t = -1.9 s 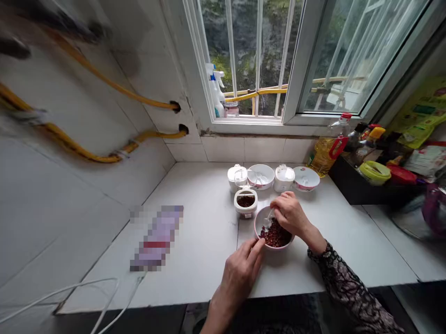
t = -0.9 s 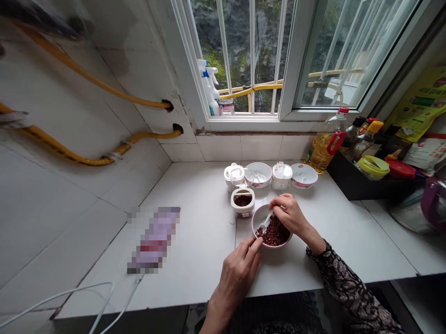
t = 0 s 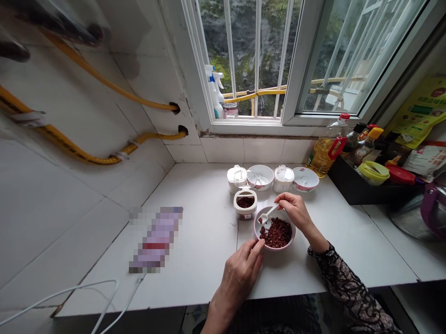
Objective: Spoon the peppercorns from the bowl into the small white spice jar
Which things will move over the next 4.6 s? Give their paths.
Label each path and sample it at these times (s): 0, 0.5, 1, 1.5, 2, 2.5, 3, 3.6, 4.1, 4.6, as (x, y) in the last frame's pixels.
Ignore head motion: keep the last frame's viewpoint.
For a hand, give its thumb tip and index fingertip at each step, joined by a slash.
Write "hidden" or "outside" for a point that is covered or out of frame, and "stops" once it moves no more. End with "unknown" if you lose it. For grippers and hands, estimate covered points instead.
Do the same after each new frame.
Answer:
small white plastic spoon: (269, 213) (256, 196) (267, 223) (270, 218) (264, 200) (260, 199) (268, 224) (270, 217) (262, 195) (269, 200)
right hand: (280, 201)/(274, 203) (269, 196)/(260, 198) (271, 211)/(266, 216) (279, 203)/(275, 208) (277, 193)/(274, 194) (277, 198)/(269, 200) (273, 211)/(269, 217) (280, 204)/(274, 207) (276, 194)/(272, 194) (283, 195)/(276, 198)

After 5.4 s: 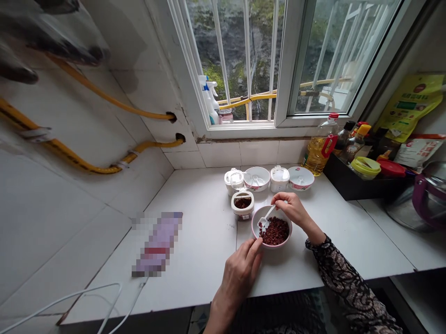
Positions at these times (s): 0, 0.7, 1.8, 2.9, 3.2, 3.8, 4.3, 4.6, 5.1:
small white plastic spoon: (268, 214) (254, 197) (266, 224) (256, 199) (268, 217) (267, 216) (259, 198) (251, 199) (265, 220)
right hand: (277, 203)/(271, 206) (266, 196)/(259, 198) (274, 212)/(269, 216) (270, 195)/(264, 199) (274, 207)/(269, 212) (275, 204)/(270, 209) (271, 192)/(267, 193) (263, 198)/(255, 200) (271, 209)/(267, 214)

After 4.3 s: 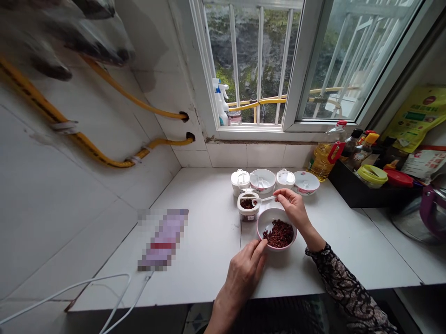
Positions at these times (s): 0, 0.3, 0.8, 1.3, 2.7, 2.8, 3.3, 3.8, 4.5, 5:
small white plastic spoon: (265, 199) (257, 200) (270, 222) (272, 218) (273, 216) (271, 219) (271, 225) (270, 213) (262, 201) (274, 216)
right hand: (277, 194)/(273, 195) (269, 200)/(261, 201) (276, 212)/(272, 216) (280, 207)/(276, 209) (281, 205)/(277, 210) (280, 209)/(275, 213) (278, 212)/(274, 216) (279, 205)/(276, 205) (276, 199)/(270, 201) (281, 213)/(279, 217)

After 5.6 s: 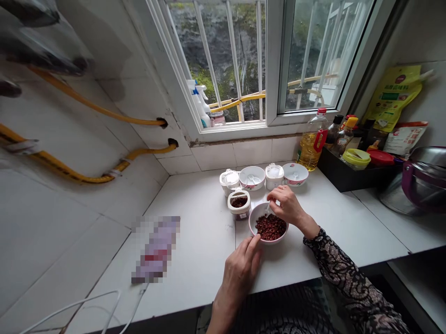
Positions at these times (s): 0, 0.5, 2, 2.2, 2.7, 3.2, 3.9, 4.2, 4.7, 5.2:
small white plastic spoon: (268, 209) (265, 211) (245, 198) (263, 202) (263, 216) (260, 218) (259, 219) (261, 216) (264, 210) (253, 191)
right hand: (271, 200)/(267, 204) (272, 199)/(267, 202) (258, 196)/(251, 198) (273, 190)/(269, 191) (267, 203)/(262, 207) (264, 207)/(260, 210) (265, 208)/(261, 214) (268, 204)/(265, 208) (271, 198)/(270, 201) (261, 185)/(258, 186)

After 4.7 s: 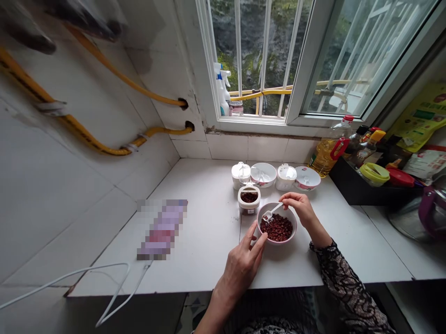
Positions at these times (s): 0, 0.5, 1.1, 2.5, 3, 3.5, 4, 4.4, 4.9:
small white plastic spoon: (273, 211) (266, 190) (274, 207) (257, 196) (273, 208) (270, 217) (270, 212) (261, 195) (273, 203)
right hand: (282, 200)/(280, 202) (276, 186)/(272, 186) (282, 202)/(277, 206) (270, 196)/(263, 199) (281, 200)/(275, 203) (276, 207)/(270, 211) (280, 202)/(276, 203) (274, 195)/(268, 194) (285, 196)/(277, 198)

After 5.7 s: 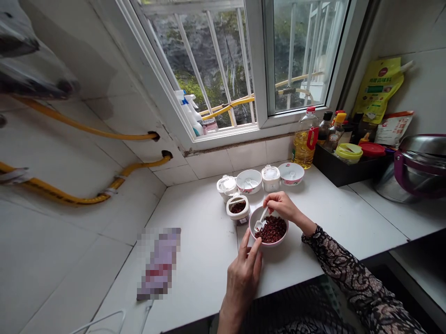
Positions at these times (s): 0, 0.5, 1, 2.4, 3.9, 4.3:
small white plastic spoon: (262, 218) (263, 223) (263, 217) (262, 224) (264, 204) (263, 219)
right hand: (268, 204)/(264, 209) (267, 211)/(262, 215) (268, 204)/(264, 208) (265, 210)/(261, 216) (271, 195)/(266, 199) (266, 207)/(262, 213)

